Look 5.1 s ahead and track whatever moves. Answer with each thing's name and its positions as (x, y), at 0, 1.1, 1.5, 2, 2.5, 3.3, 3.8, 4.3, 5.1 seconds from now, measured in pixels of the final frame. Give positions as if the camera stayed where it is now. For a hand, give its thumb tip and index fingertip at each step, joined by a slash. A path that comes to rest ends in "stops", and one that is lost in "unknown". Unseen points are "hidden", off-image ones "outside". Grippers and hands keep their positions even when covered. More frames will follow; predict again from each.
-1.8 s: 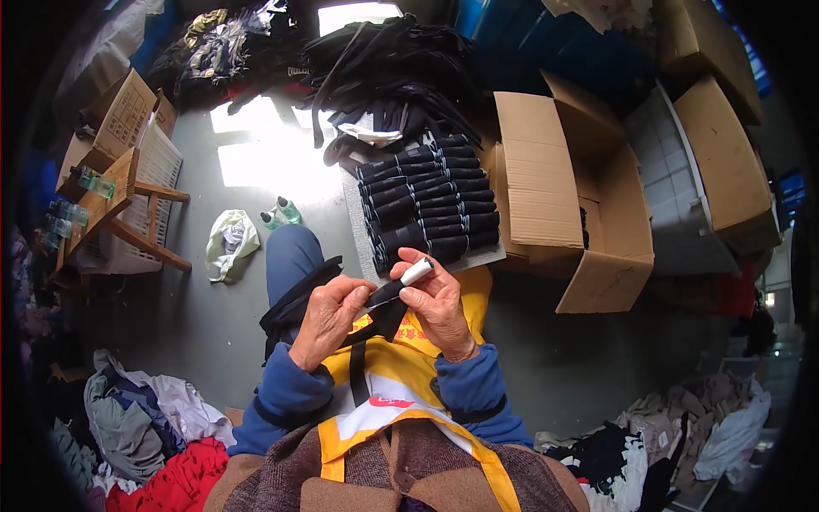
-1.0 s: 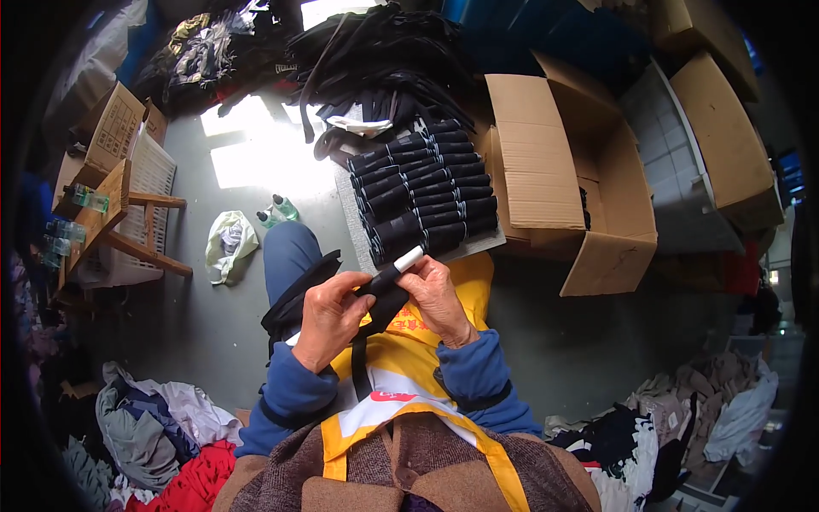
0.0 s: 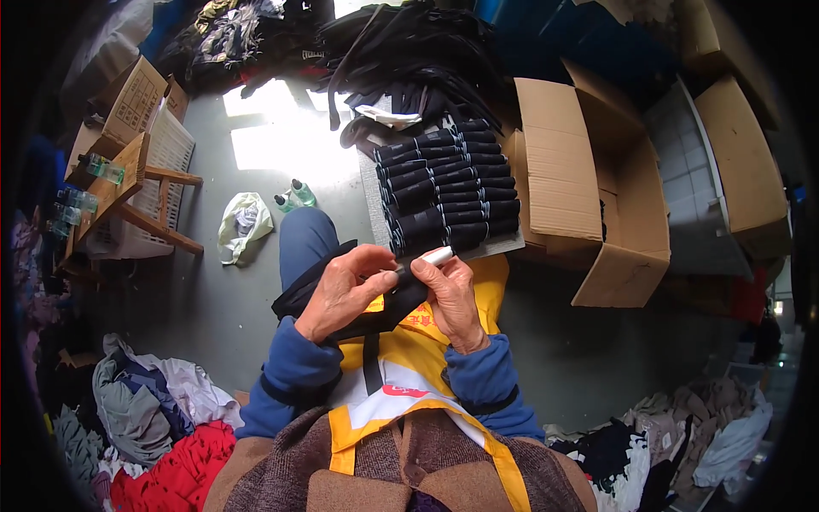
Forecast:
white plastic tube: (377, 280) (387, 253) (379, 248) (374, 254) (382, 255) (374, 264) (384, 255) (380, 258) (379, 262)
black fabric strip: (404, 287) (413, 267) (408, 262) (406, 264) (413, 266) stops
left hand: (390, 276)/(388, 269) (403, 261)/(405, 252) (396, 262)/(394, 246) (393, 261)/(388, 244) (408, 274)/(402, 248) (405, 277)/(397, 248) (405, 280)/(403, 259) (406, 274)/(401, 255) (406, 275)/(399, 250)
right hand: (420, 263)/(421, 259) (437, 252)/(444, 254) (435, 255)/(442, 250) (428, 265)/(438, 245) (427, 268)/(431, 246) (426, 267)/(429, 244) (431, 263)/(441, 245) (426, 263)/(432, 243) (435, 263)/(441, 242)

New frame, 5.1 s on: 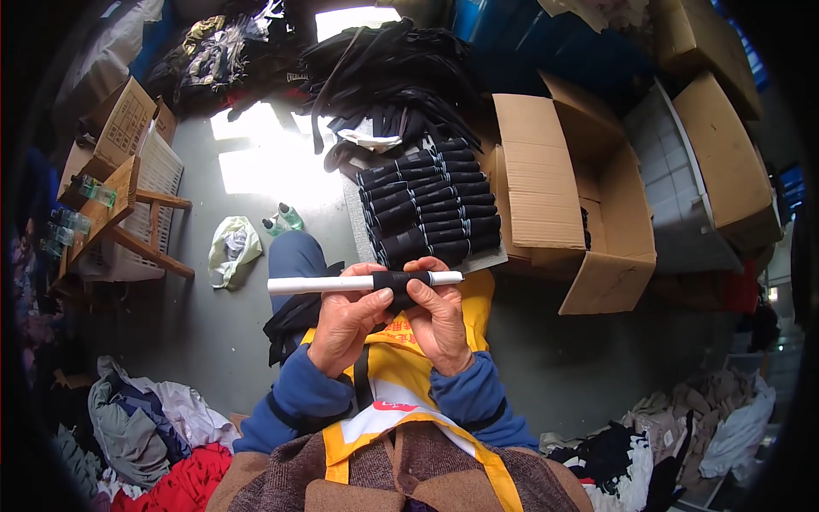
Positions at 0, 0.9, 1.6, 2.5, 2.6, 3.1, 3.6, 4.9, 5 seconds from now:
right hand: (418, 282)/(423, 261) (412, 283)/(414, 265) (408, 285)/(409, 270) (401, 292)/(407, 268) (402, 289)/(407, 268) (406, 284)/(407, 267) (412, 281)/(413, 264) stops

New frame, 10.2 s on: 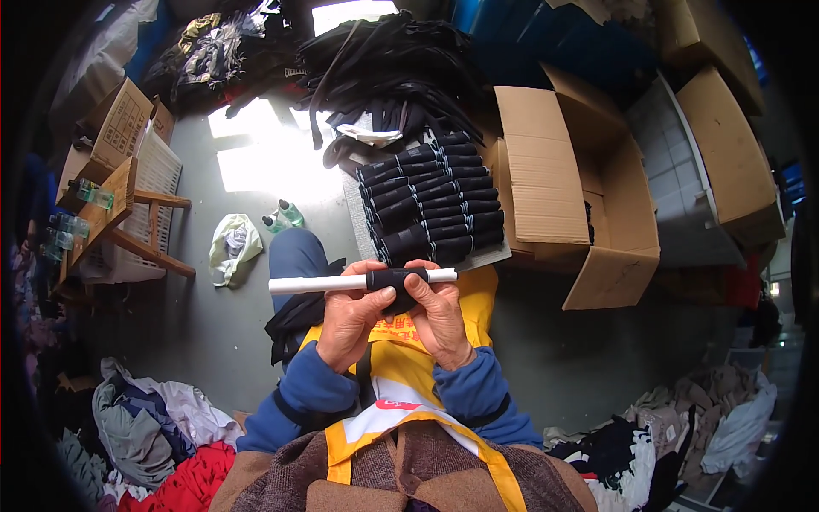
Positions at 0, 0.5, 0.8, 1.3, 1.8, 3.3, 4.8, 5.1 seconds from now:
white plastic tube: (363, 282) (365, 281) (363, 286) (360, 284) (361, 284) (413, 283) (395, 198) (397, 195)
black fabric strip: (397, 283) (400, 282) (398, 284) (394, 282) (392, 281) (434, 270) (406, 253) (397, 246)
left hand: (388, 288)/(381, 267) (387, 291)/(382, 276) (388, 295)/(379, 271) (386, 296)/(379, 267) (378, 293)/(373, 268) (403, 294)/(402, 272) (380, 238)/(374, 228) (383, 222)/(376, 217)
right hand: (410, 282)/(411, 264) (414, 279)/(420, 257) (411, 281)/(414, 256) (410, 278)/(414, 258) (407, 284)/(414, 265) (450, 257)/(424, 250) (412, 245)/(417, 234) (392, 258)/(399, 240)

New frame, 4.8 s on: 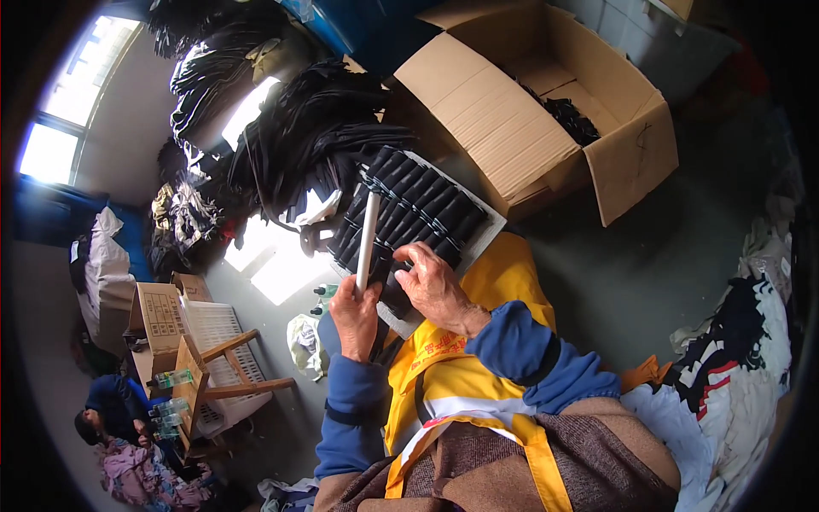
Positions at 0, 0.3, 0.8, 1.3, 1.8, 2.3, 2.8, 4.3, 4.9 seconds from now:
white plastic tube: (366, 250) (370, 244) (360, 240) (364, 328) (353, 323) (364, 349) (322, 342) (340, 342) (322, 348)
black fabric strip: hidden hidden hidden hidden hidden (358, 371) (357, 343) (389, 362) (383, 364)
left hand: (377, 290)/(367, 285) (373, 273)/(365, 273) (365, 278)/(356, 276) (359, 351)/(357, 354) (359, 349)/(356, 351) (362, 372)/(355, 372) (373, 372)/(362, 361) (384, 362)/(377, 354) (370, 362)/(359, 367)
right hand: (399, 283)/(399, 270) (395, 301)/(389, 284) (403, 311)/(396, 290) (385, 356)/(387, 341) (386, 362)/(389, 351) (353, 363)/(357, 365) (374, 358)/(371, 354) (393, 359)/(390, 349) (386, 358)/(381, 352)

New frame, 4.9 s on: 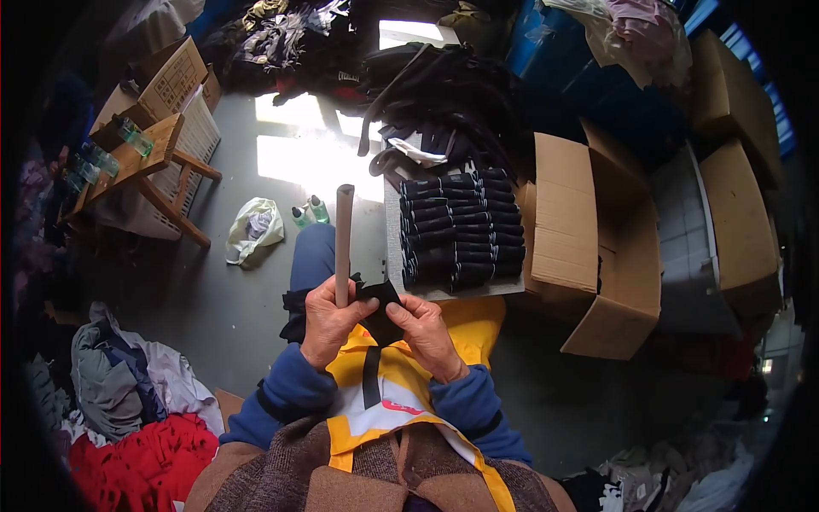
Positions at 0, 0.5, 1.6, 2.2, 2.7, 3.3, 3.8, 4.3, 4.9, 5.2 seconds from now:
white plastic tube: (343, 253) (375, 271) (384, 324) (389, 330) (391, 325) (368, 307) (352, 308) (350, 301) (381, 290) (366, 292)
black fabric strip: (381, 311) (400, 304) (396, 315) (405, 318) (405, 319) (401, 307) (381, 305) (382, 301) (405, 295) (396, 301)
left hand: (373, 301)/(360, 297) (378, 303)/(372, 301) (388, 322)/(382, 311) (392, 324)/(387, 317) (393, 321)/(380, 321) (387, 316)/(378, 304) (376, 313)/(370, 300) (374, 308)/(370, 293) (367, 327)/(366, 309) (391, 299)/(395, 283)
right hand: (388, 309)/(385, 301) (409, 296)/(407, 286) (403, 305)/(411, 285) (411, 303)/(424, 279) (417, 310)/(429, 279) (419, 302)/(434, 266) (396, 307)/(396, 292) (395, 306)/(393, 287) (421, 303)/(423, 291) (415, 305)/(416, 293)

